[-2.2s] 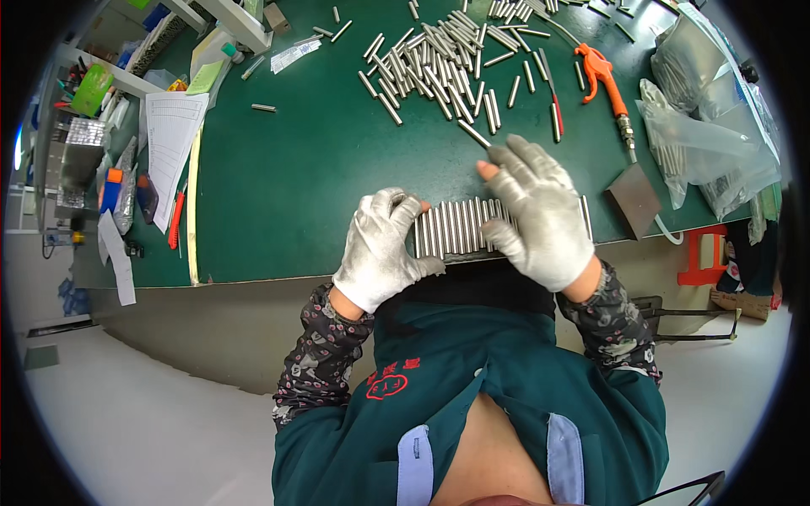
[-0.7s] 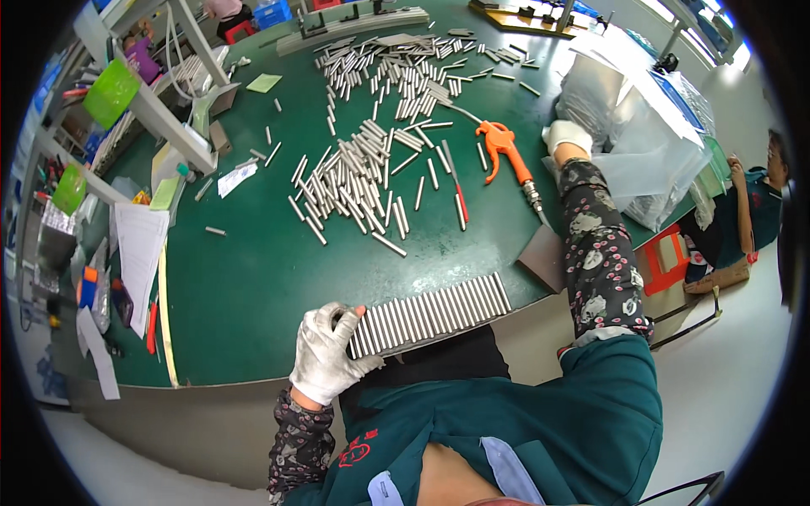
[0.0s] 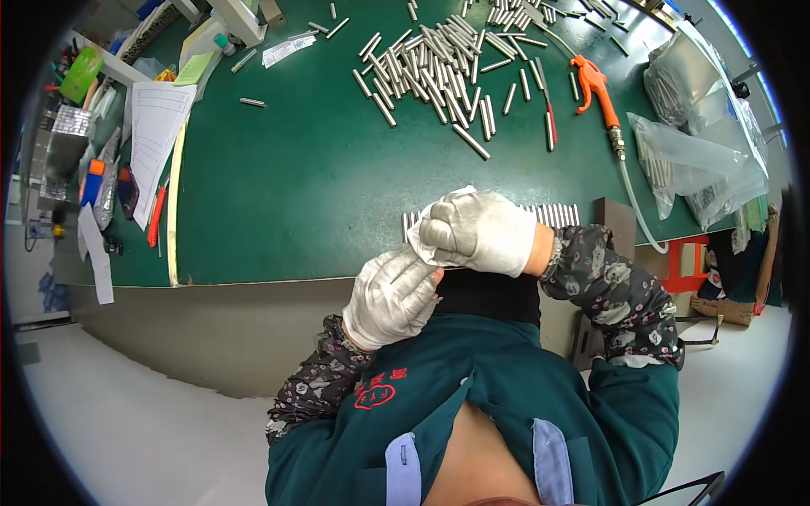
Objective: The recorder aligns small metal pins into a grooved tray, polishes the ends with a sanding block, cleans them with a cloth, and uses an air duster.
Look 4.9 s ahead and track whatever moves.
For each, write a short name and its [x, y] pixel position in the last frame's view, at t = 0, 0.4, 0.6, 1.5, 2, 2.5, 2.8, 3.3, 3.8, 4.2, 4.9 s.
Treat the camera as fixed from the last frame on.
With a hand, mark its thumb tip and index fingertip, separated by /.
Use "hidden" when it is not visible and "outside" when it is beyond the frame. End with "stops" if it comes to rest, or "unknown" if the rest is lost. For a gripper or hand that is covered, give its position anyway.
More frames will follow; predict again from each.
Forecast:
bunch of metal pins: [538, 218] [470, 247] [536, 209] [454, 248] [461, 238] [489, 229] [490, 230] [489, 244] [501, 234] [468, 244] [514, 228]
white cloth: [424, 230] [414, 206] [404, 231] [407, 198] [417, 158] [627, 246] [612, 221] [508, 218] [517, 258] [494, 210] [570, 133]
brown sanding block: [616, 223] [616, 223] [616, 223] [616, 223] [616, 223] [609, 227] [598, 201] [611, 186] stops
left hand: [433, 294]/[439, 274] [436, 283]/[438, 273] [435, 280]/[439, 272] [423, 272]/[421, 250] [432, 276]/[418, 248] [414, 268]/[393, 200] [413, 261]/[395, 204] [472, 284]/[505, 209] [468, 288]/[511, 210] [449, 288]/[487, 201] [506, 284]/[513, 198]
right hand: [429, 256]/[424, 234] [414, 225]/[419, 201] [401, 234]/[404, 210] [407, 207]/[415, 186] [409, 170]/[411, 156] [633, 232]/[635, 220] [610, 209]/[622, 206] [517, 239]/[521, 219] [534, 268]/[532, 260] [505, 254]/[498, 238] [589, 135]/[605, 106]

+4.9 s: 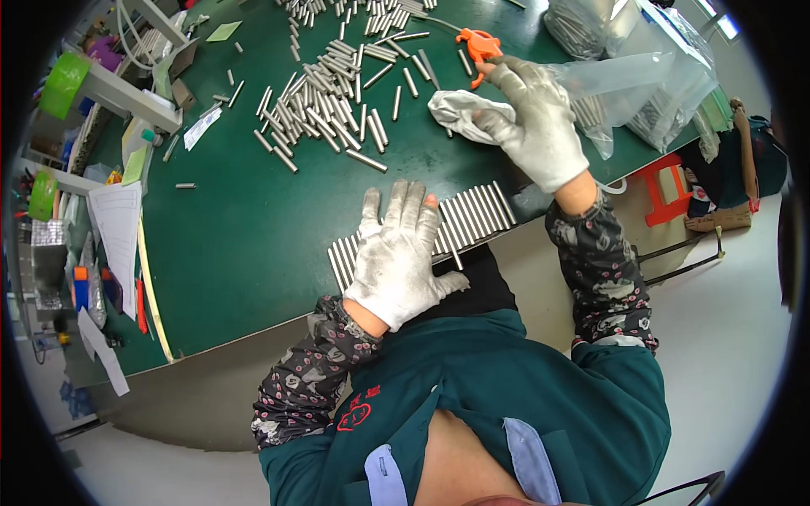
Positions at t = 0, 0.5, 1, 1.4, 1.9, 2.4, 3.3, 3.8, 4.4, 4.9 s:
bunch of metal pins: [445, 228] [435, 230] [428, 238] [428, 238] [428, 231] [427, 232] [427, 232] [446, 228] [451, 225] [468, 225]
orange air duster gun: [481, 48] [485, 55] [517, 16] [509, 259] [524, 311] [522, 320] [535, 306] [544, 318] [556, 320] [560, 316]
left hand: [454, 284]/[431, 199] [435, 266]/[418, 200] [397, 231]/[348, 153] [442, 231]/[439, 207] [382, 316]/[404, 218] [384, 312]/[403, 222] [383, 310]/[404, 222] [409, 301]/[434, 211] [417, 296]/[438, 210] [443, 286]/[474, 194]
right hand: [484, 110]/[492, 73] [512, 90]/[520, 78] [547, 75]/[547, 58] [538, 291]/[521, 244] [520, 342]/[515, 321] [520, 346]/[519, 326] [529, 337]/[525, 322] [539, 339]/[536, 325] [550, 339]/[547, 327] [549, 341]/[547, 331]

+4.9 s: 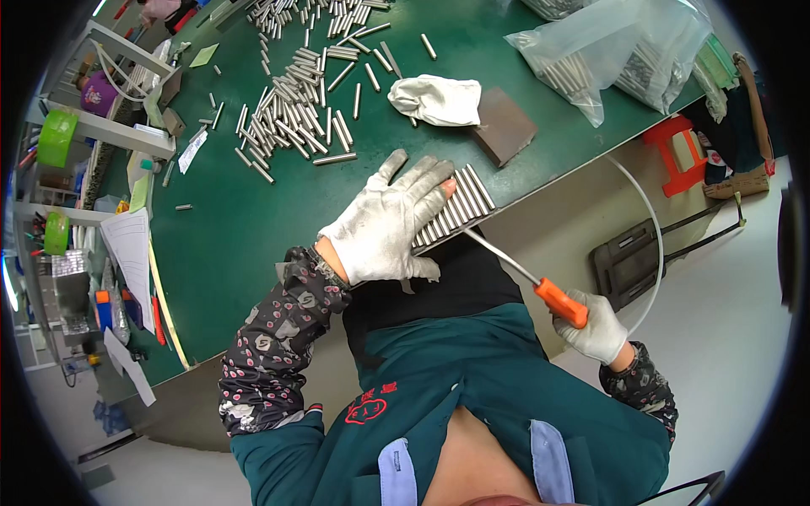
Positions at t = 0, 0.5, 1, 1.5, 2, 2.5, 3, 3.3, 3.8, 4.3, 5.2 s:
bunch of metal pins: [448, 213] [464, 212] [474, 214] [467, 212] [400, 226] [400, 228] [400, 229] [395, 231] [384, 239] [382, 242] [371, 239]
orange air duster gun: [561, 302] [577, 294] [569, 301] [553, 303] [504, 312] [513, 307] [558, 162] [498, 33] [471, 40] stops
left hand: [431, 278]/[451, 180] [446, 271]/[471, 176] [454, 269]/[480, 183] [454, 270]/[479, 180] [363, 316]/[359, 219] unknown
right hand: [553, 329]/[552, 319] [568, 318]/[567, 306] [564, 324]/[561, 310] [551, 323]/[548, 310] [506, 335]/[506, 324] [517, 328]/[515, 314] [555, 196]/[550, 180] [511, 58]/[512, 28] [467, 207]/[445, 189] [454, 225]/[424, 185] [379, 253]/[346, 221]

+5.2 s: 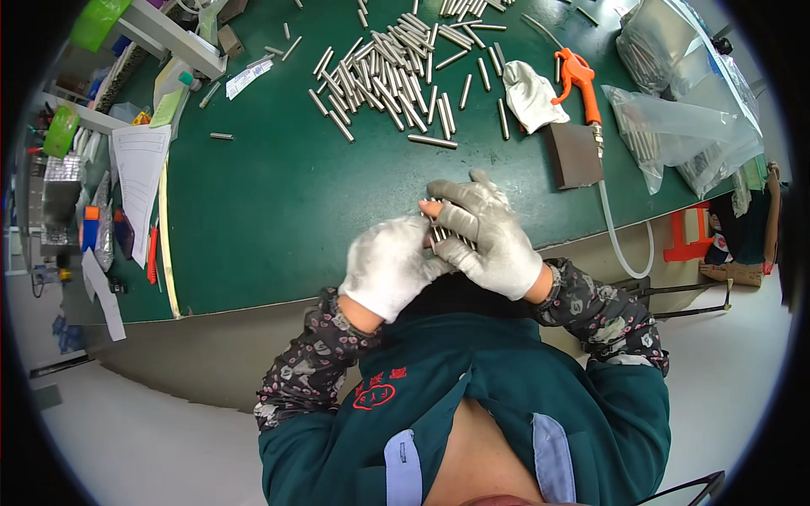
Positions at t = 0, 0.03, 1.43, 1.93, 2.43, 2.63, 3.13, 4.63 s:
bunch of metal pins: [442, 230] [444, 230] [444, 291] [413, 230] [393, 159] [400, 165] [398, 169] [395, 161]
left hand: [446, 262]/[426, 242] [444, 259]/[428, 239] [472, 304]/[473, 268] [443, 250]/[446, 197] [426, 182]/[410, 137] [415, 178]/[401, 134] [417, 181]/[407, 139] [424, 190]/[417, 134]
right hand: [446, 247]/[426, 205] [444, 246]/[424, 205] [467, 281]/[423, 257] [427, 262]/[393, 176] [410, 186]/[401, 120] [411, 189]/[402, 138] [408, 190]/[400, 143] [416, 158]/[406, 142]

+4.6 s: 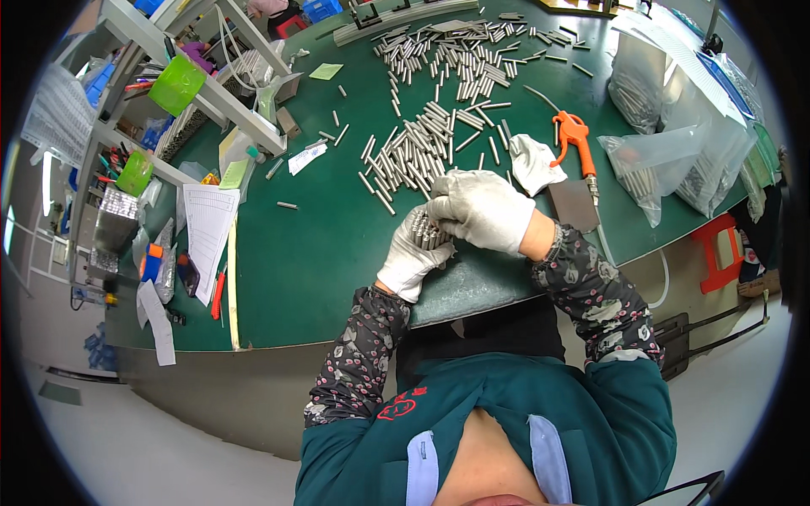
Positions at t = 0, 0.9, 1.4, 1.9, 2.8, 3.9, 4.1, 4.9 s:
left hand: [452, 252]/[445, 207] [455, 250]/[441, 206] [455, 245]/[437, 203] [458, 235]/[440, 207] [457, 247]/[442, 207] [451, 249]/[436, 212] [451, 252]/[436, 213] [453, 256]/[440, 212]
right hand: [443, 227]/[434, 215] [447, 204]/[445, 197] [449, 229]/[445, 221] [431, 238]/[443, 232] [468, 178]/[470, 180] [460, 206]/[463, 208] [455, 217]/[456, 214] [456, 217]/[453, 215]

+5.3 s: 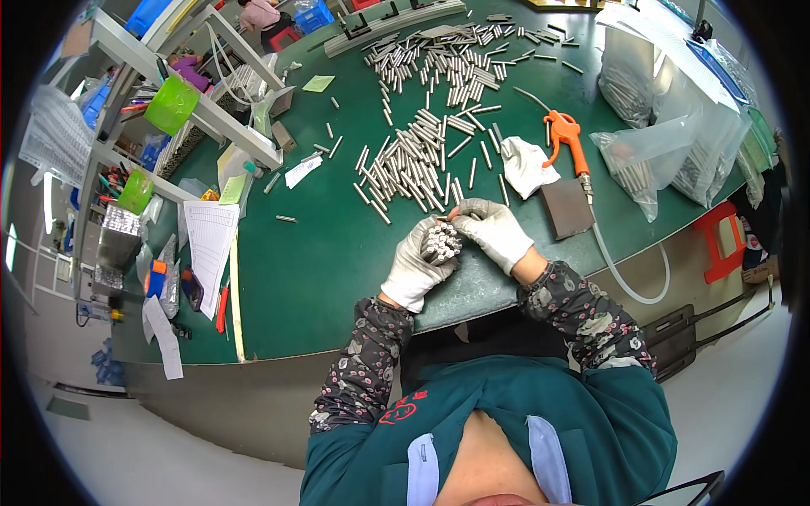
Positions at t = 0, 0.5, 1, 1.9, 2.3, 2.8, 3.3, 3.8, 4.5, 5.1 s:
metal pin: hidden hidden hidden hidden hidden hidden [480, 203] [503, 185] hidden hidden
right hand: [453, 222]/[448, 219] [455, 219]/[449, 214] [447, 222]/[441, 215] [501, 154]/[491, 160] [488, 185]/[486, 188] [458, 213]/[457, 207] [485, 178]/[483, 178] [490, 201]/[496, 200] [484, 226]/[491, 221] [488, 224]/[490, 219]

